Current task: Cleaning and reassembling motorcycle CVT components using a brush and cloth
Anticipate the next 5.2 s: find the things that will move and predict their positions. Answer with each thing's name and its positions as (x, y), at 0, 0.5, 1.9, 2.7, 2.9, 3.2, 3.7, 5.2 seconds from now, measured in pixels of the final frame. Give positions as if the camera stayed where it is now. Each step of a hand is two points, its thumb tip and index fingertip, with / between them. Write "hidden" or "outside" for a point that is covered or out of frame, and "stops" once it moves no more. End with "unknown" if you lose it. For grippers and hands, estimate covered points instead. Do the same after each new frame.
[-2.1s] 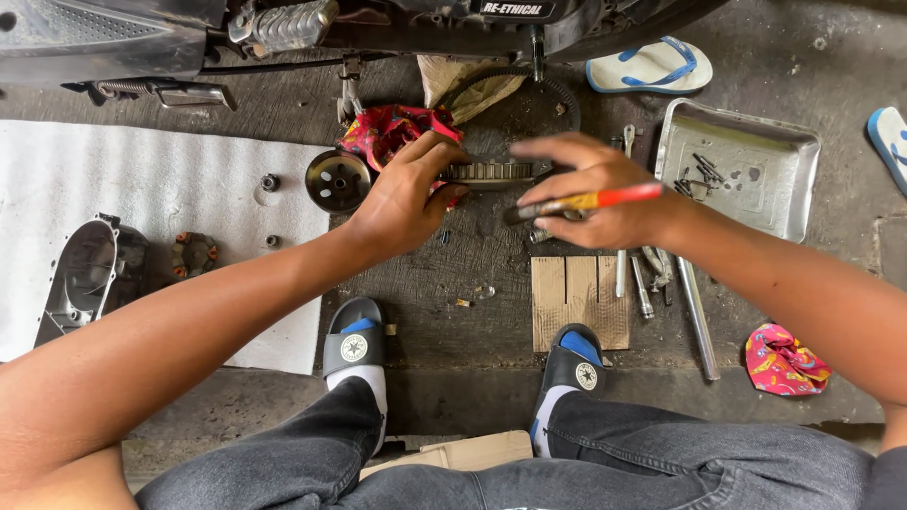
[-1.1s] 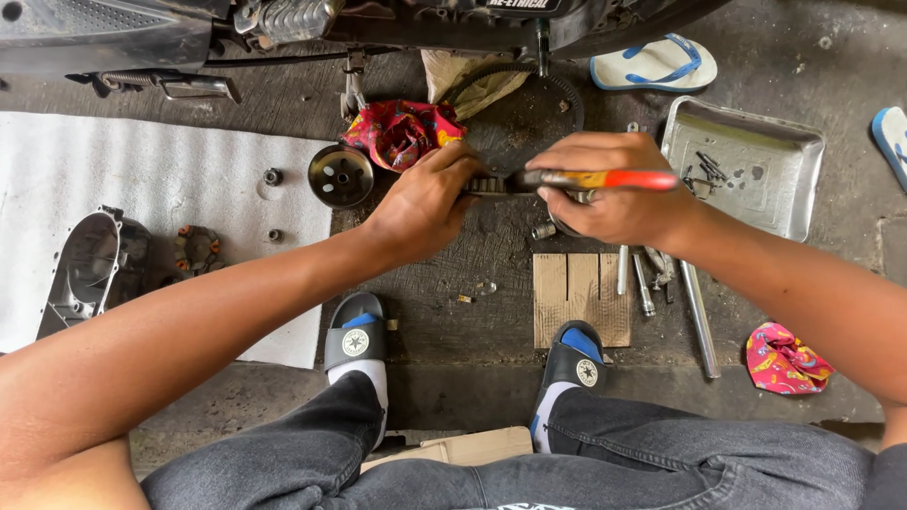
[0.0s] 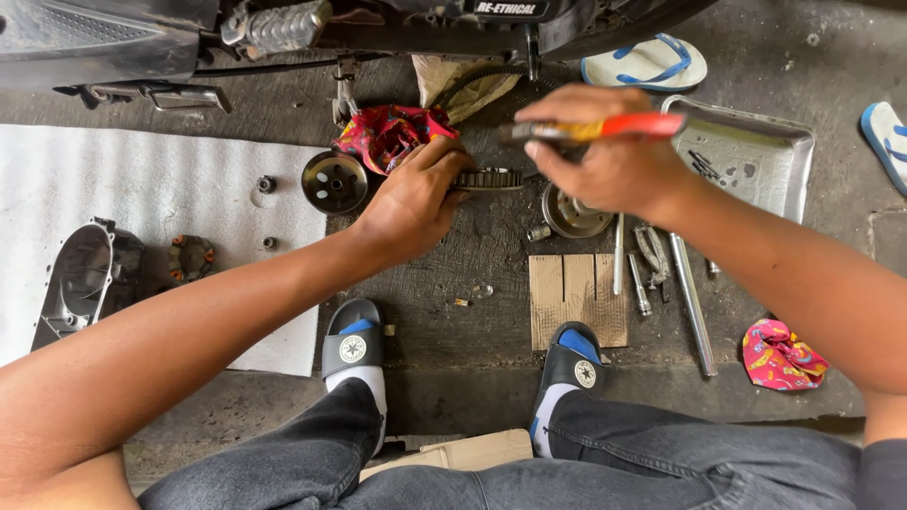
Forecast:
round metal variator pulley: (479, 178) (456, 164) (443, 151) (447, 153) (445, 153) (447, 154) (448, 155) (471, 176)
paintbrush with orange-red handle: (588, 130) (602, 130) (574, 163) (574, 163) (582, 164) (580, 159) (576, 151) (566, 168)
left hand: (453, 193)/(471, 164) (426, 185)/(435, 155) (424, 171)/(430, 155) (424, 178)/(431, 159) (426, 178)/(432, 158) (429, 176)/(433, 158) (436, 175)/(440, 157) (452, 209)/(467, 175)
right hand: (528, 139)/(523, 124) (534, 134)/(545, 116) (514, 162)/(532, 151) (524, 145)/(546, 142) (535, 159)/(545, 149) (537, 156)/(546, 146) (531, 140)/(544, 138) (499, 161)/(523, 147)

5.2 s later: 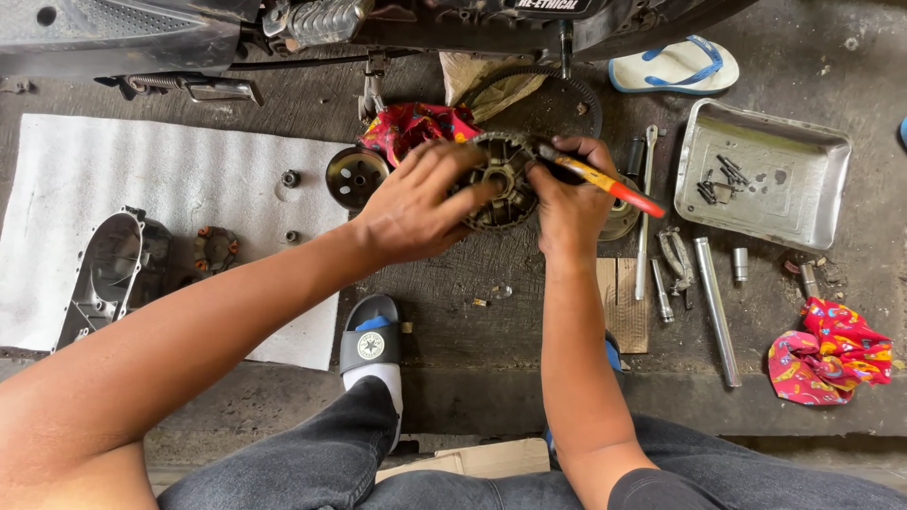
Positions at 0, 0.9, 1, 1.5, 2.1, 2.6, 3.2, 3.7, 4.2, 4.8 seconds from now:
round metal variator pulley: (495, 181) (492, 180) (482, 174) (476, 168) (477, 168) (486, 155) (374, 111) (261, 185) (250, 187) (252, 192)
paintbrush with orange-red handle: (592, 176) (582, 169) (590, 170) (558, 193) (568, 196) (659, 185) (516, 165) (489, 208) (474, 208) (477, 208)
left hand: (474, 214)/(492, 181) (482, 233)/(478, 143) (471, 229)/(464, 141) (466, 221)/(464, 137) (469, 220)/(463, 138) (477, 210)/(462, 127) (377, 164)/(340, 73) (292, 204)/(234, 189) (283, 201)/(238, 202) (284, 194)/(228, 195)
right hand: (524, 166)/(549, 153) (528, 157)/(546, 145) (553, 146)/(571, 137) (514, 168)/(512, 171) (519, 172)/(518, 180) (659, 156)/(649, 156) (513, 180)/(520, 186) (487, 217)/(492, 219) (469, 219)/(476, 216) (470, 218)/(478, 213)

